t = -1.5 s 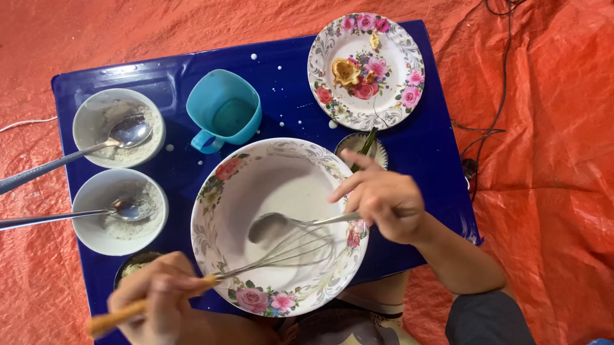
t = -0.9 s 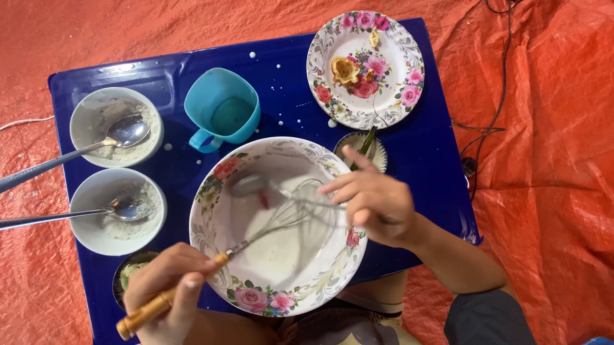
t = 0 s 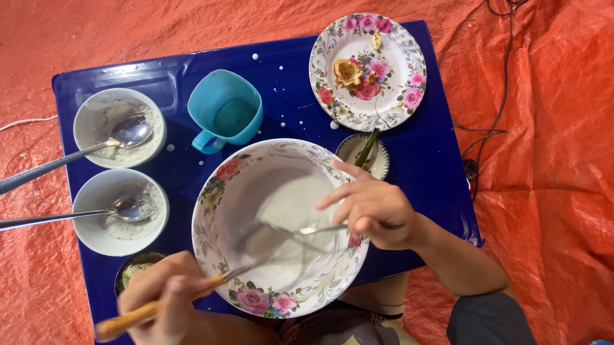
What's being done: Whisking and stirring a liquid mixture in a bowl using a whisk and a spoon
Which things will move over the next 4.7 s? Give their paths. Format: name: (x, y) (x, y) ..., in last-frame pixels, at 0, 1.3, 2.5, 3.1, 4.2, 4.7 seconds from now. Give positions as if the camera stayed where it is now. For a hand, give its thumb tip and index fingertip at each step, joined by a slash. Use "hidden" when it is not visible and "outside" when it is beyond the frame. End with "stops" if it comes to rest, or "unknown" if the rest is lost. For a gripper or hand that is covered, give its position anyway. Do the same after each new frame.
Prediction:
wire whisk with wooden handle: (232, 274) (214, 269) (214, 275) (233, 265) (236, 249) (233, 271)
metal mixing spoon: (324, 229) (330, 221) (335, 215) (319, 217) (316, 208) (326, 225)
left hand: (182, 278)/(195, 288) (150, 266)/(182, 276) (152, 266)/(177, 276) (191, 276)/(208, 282) (192, 265)/(206, 279) (188, 271)/(199, 281)
right hand: (362, 223)/(357, 237) (374, 204)/(369, 229) (381, 197)/(372, 224) (360, 216)/(357, 228) (355, 231)/(356, 231) (370, 221)/(362, 233)

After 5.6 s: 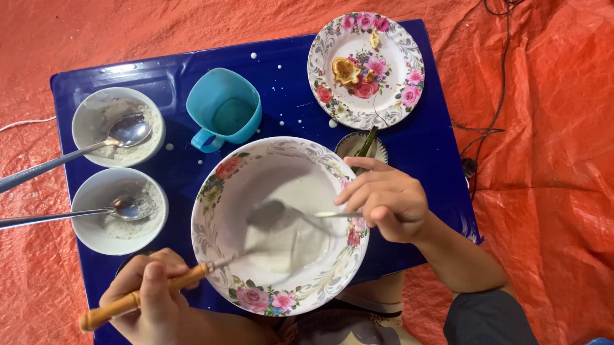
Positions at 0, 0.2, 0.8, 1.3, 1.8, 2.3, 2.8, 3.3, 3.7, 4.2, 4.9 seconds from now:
wire whisk with wooden handle: (215, 265) (240, 267) (222, 250) (231, 266) (215, 286) (213, 293) (230, 285) (240, 294) (234, 291) (218, 314) (241, 309)
metal mixing spoon: (330, 215) (324, 223) (320, 207) (324, 218) (344, 231) (357, 227) (336, 219) (316, 231) (320, 230) (327, 245) (323, 251)
left hand: (154, 262)/(176, 273) (203, 282)/(207, 294) (165, 277)/(168, 262) (177, 273)/(205, 280) (154, 289)/(171, 292) (177, 319)/(183, 312) (180, 326)/(184, 327) (201, 344)/(206, 334) outside/(197, 340) outside outside
right hand: (381, 212)/(373, 226) (372, 228)/(365, 230) (365, 233)/(356, 226) (370, 227)/(363, 229) (381, 222)/(367, 239) (404, 222)/(400, 240) (386, 261)/(371, 257) (355, 275)/(355, 266) (362, 278)/(357, 268) (392, 268)/(382, 270) (375, 279)/(371, 279)

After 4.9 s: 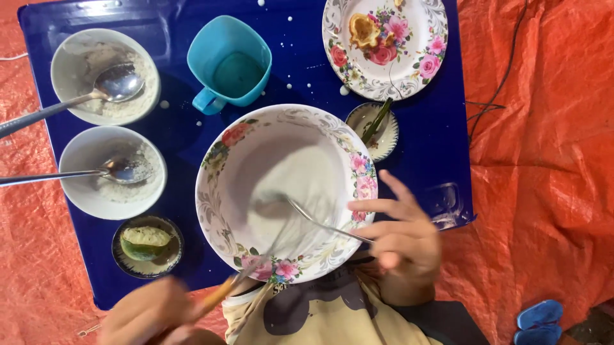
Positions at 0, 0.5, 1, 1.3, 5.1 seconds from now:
wire whisk with wooden handle: (242, 276) (214, 278) (238, 243) (216, 274) (210, 267)
metal mixing spoon: (332, 228) (349, 217) (336, 192) (360, 218) (362, 228)
left hand: (193, 321)/(204, 312) (161, 322)/(176, 308) (203, 312)/(204, 291) (178, 305)/(194, 285) (206, 270)/(147, 296)
right hand: (387, 261)/(376, 256) (407, 247)/(384, 248) (385, 244)/(369, 239) (421, 236)/(401, 244) (413, 244)/(391, 248)

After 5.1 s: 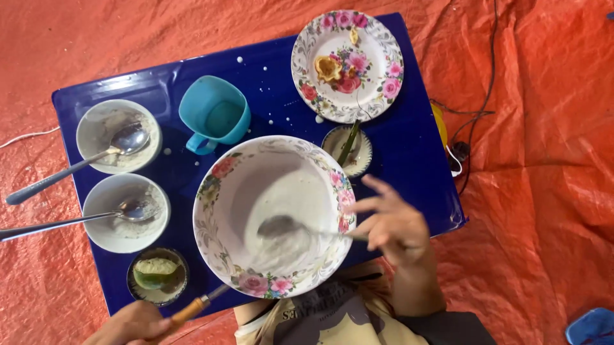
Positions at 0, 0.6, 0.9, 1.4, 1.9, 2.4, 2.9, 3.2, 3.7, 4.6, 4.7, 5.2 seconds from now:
wire whisk with wooden handle: (215, 293) (229, 273) (216, 266) (233, 292) (216, 304) (252, 272) (218, 278) (215, 266) (207, 273) (197, 247) (224, 255) (199, 251)
metal mixing spoon: (336, 234) (315, 214) (310, 209) (311, 239) (335, 231) (319, 198) (327, 191) (305, 189) (322, 186) (316, 169) (305, 186) (317, 176)
left hand: (211, 297)/(157, 325) (191, 326)/(201, 311) (177, 325)/(190, 306) (190, 341)/(206, 317) outside/(193, 334) (246, 313)/(242, 292) (154, 282)/(186, 287) (164, 271)/(188, 277) (142, 272)/(165, 285) (129, 265)/(148, 277) (167, 271)/(181, 282) (102, 282)/(135, 268)
right hand: (377, 241)/(368, 251) (350, 250)/(344, 248) (355, 241)/(349, 243) (352, 255)/(349, 254) (376, 243)/(369, 250) (349, 206)/(344, 210) (355, 154)/(353, 183) (340, 172)/(337, 190) (349, 155)/(352, 183) (357, 154)/(350, 178) (347, 170)/(343, 189) (359, 153)/(352, 179)

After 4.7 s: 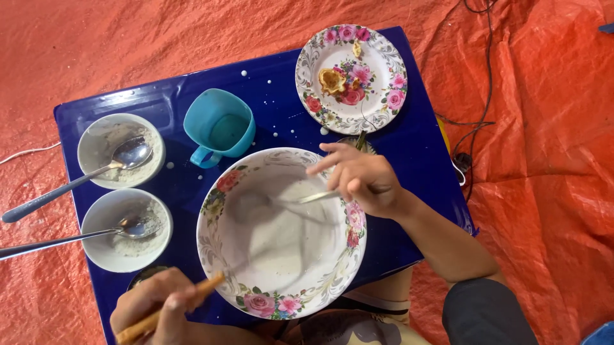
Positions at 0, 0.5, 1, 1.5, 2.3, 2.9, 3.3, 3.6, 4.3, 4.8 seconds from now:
wire whisk with wooden handle: (228, 273) (201, 271) (197, 268) (208, 272) stops
metal mixing spoon: (312, 198) (324, 187) (352, 183) (347, 191) (353, 198) stops
metal spoon with slim handle: (70, 238) (70, 238) (70, 238) (70, 238) (70, 248) (92, 253) (150, 256) (150, 258) (68, 261) (64, 249)
left hand: (167, 292)/(182, 303) (98, 306)/(133, 289) outside/(49, 313) unknown
right hand: (356, 181)/(350, 201) (368, 163)/(359, 190) (439, 168)/(383, 182) (436, 199)/(375, 190) (431, 200)/(382, 196) (423, 209)/(379, 203) (421, 206)/(379, 201) (420, 204)/(378, 200) (417, 202)/(377, 199) (414, 197)/(377, 198)

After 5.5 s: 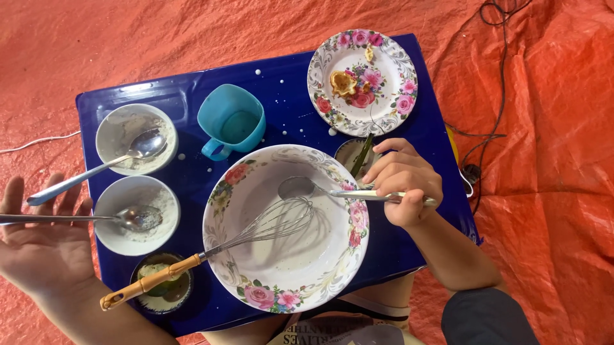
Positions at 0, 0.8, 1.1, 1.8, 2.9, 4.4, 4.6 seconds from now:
metal spoon with broad handle: (99, 169) (103, 174) (102, 171) (71, 165) outside (88, 166) (90, 168)
left hand: outside/(25, 183) (19, 215)/(45, 193) (47, 204)/(47, 189) (21, 212)/(19, 195) outside (45, 202)/(39, 186) (41, 206)/(37, 186)

